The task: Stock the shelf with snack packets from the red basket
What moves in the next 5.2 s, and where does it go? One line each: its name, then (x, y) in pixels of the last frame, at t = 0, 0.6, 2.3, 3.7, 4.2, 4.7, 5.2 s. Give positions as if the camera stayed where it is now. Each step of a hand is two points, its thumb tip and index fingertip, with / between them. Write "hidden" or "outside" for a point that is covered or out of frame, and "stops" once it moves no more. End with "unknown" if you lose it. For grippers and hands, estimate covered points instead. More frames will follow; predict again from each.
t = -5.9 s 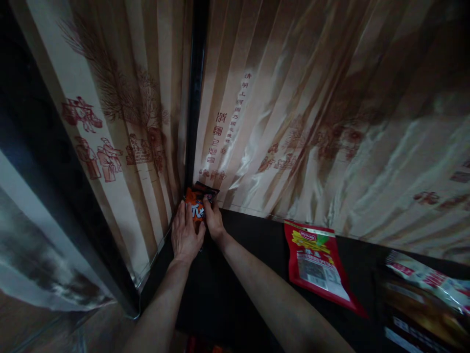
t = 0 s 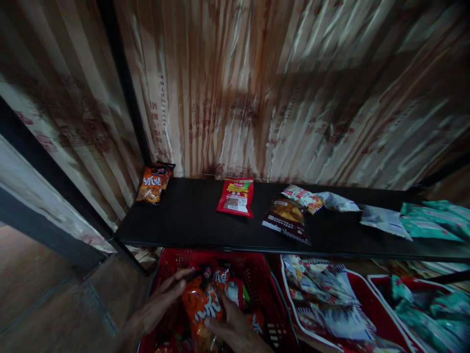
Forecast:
orange and black snack packet: (203, 312) (203, 330) (203, 315) (207, 308) (200, 298) (188, 273) (188, 282)
left hand: (183, 278)/(194, 272) (202, 290)/(204, 286) unknown
right hand: (207, 323)/(204, 288) (208, 314)/(208, 287) (214, 278)/(211, 280) (221, 267)/(221, 274) (219, 267)/(213, 268) (199, 307)/(198, 286) (201, 310)/(201, 285)

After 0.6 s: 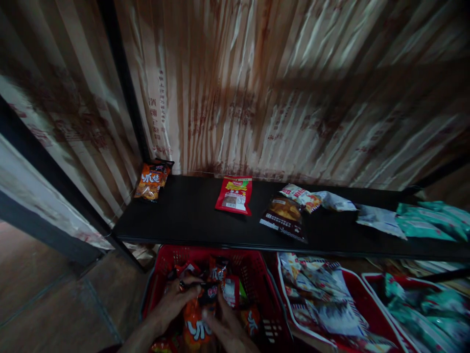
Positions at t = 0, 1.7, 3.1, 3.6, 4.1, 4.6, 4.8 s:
orange and black snack packet: (200, 326) (200, 311) (204, 304) (198, 294) (186, 270) (186, 278) (185, 278)
right hand: (205, 310)/(206, 283) (211, 275)/(209, 277) (218, 264)/(219, 271) (217, 265)/(211, 265) (196, 304)/(196, 282) (198, 306)/(199, 282) (202, 306)/(203, 277)

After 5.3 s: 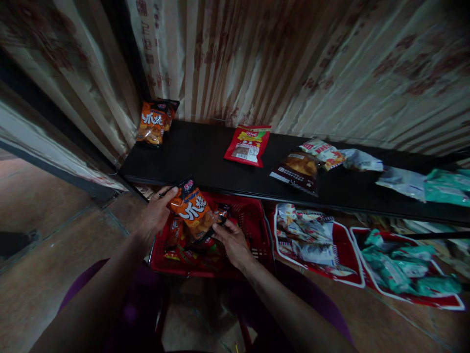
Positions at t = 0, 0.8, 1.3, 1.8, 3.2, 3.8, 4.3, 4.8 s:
orange and black snack packet: (193, 210) (189, 215) (193, 213) (188, 215) (191, 219) (188, 218) (188, 226) (181, 228)
right hand: (214, 225)/(213, 218) (214, 225)/(214, 231) (214, 226)/(212, 222) (204, 234)/(207, 233) (209, 240)/(212, 237) (204, 237)/(210, 235) (201, 246)/(203, 242) (201, 253)/(193, 254)

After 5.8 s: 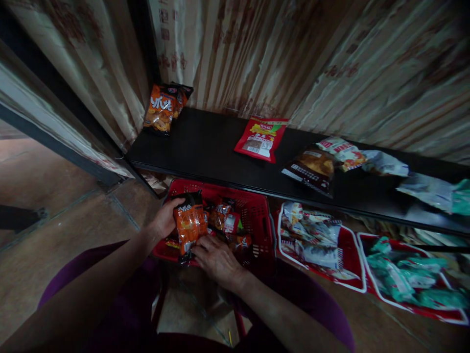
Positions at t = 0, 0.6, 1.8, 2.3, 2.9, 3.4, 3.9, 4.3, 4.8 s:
orange and black snack packet: (191, 227) (204, 237) (214, 235) (210, 234) (195, 212) (197, 212) (200, 211) (197, 218) (208, 229)
left hand: (186, 201)/(191, 203) (206, 212)/(207, 212) (212, 208)/(214, 206) (208, 206)/(207, 206) (183, 187)/(187, 186) (181, 185)/(186, 185) (181, 185)/(192, 188) (186, 192)/(193, 193) (201, 208)/(204, 209)
right hand: (196, 256)/(193, 255) (227, 213)/(224, 212) (232, 208)/(230, 209) (230, 207)/(229, 205) (211, 226)/(207, 215) (206, 236)/(205, 220) (209, 234)/(208, 220) (210, 233)/(208, 214) (202, 237)/(205, 219)

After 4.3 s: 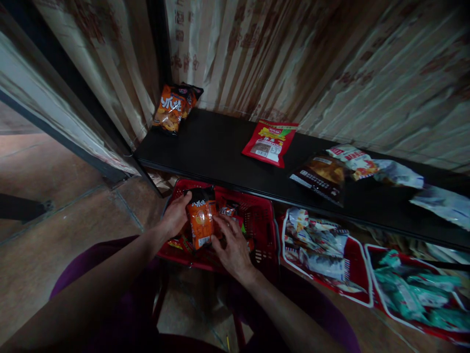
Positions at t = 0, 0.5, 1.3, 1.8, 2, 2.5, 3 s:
orange and black snack packet: (202, 220) (212, 231) (206, 235) (207, 235) (208, 230) (203, 226) (207, 191)
left hand: (193, 192)/(198, 194) (207, 210)/(210, 210) (194, 203)/(193, 206) (200, 200)/(195, 205) (198, 195)/(195, 199) (190, 190)/(188, 196) (188, 191)/(191, 179)
right hand: (215, 235)/(213, 216) (207, 240)/(210, 221) (212, 243)/(209, 233) (214, 240)/(210, 227) (215, 240)/(212, 224) (210, 260)/(214, 233) (200, 224)/(211, 202)

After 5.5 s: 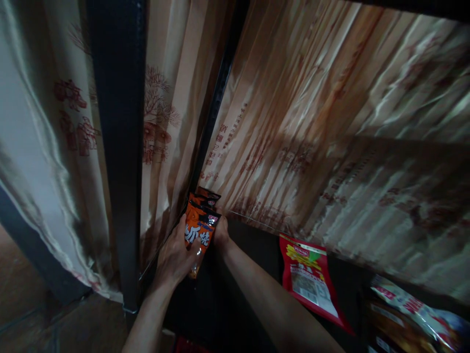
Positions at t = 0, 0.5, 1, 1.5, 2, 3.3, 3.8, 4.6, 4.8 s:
orange and black snack packet: (198, 236) (196, 243) (198, 242) (195, 239) (194, 239) (198, 253) stops

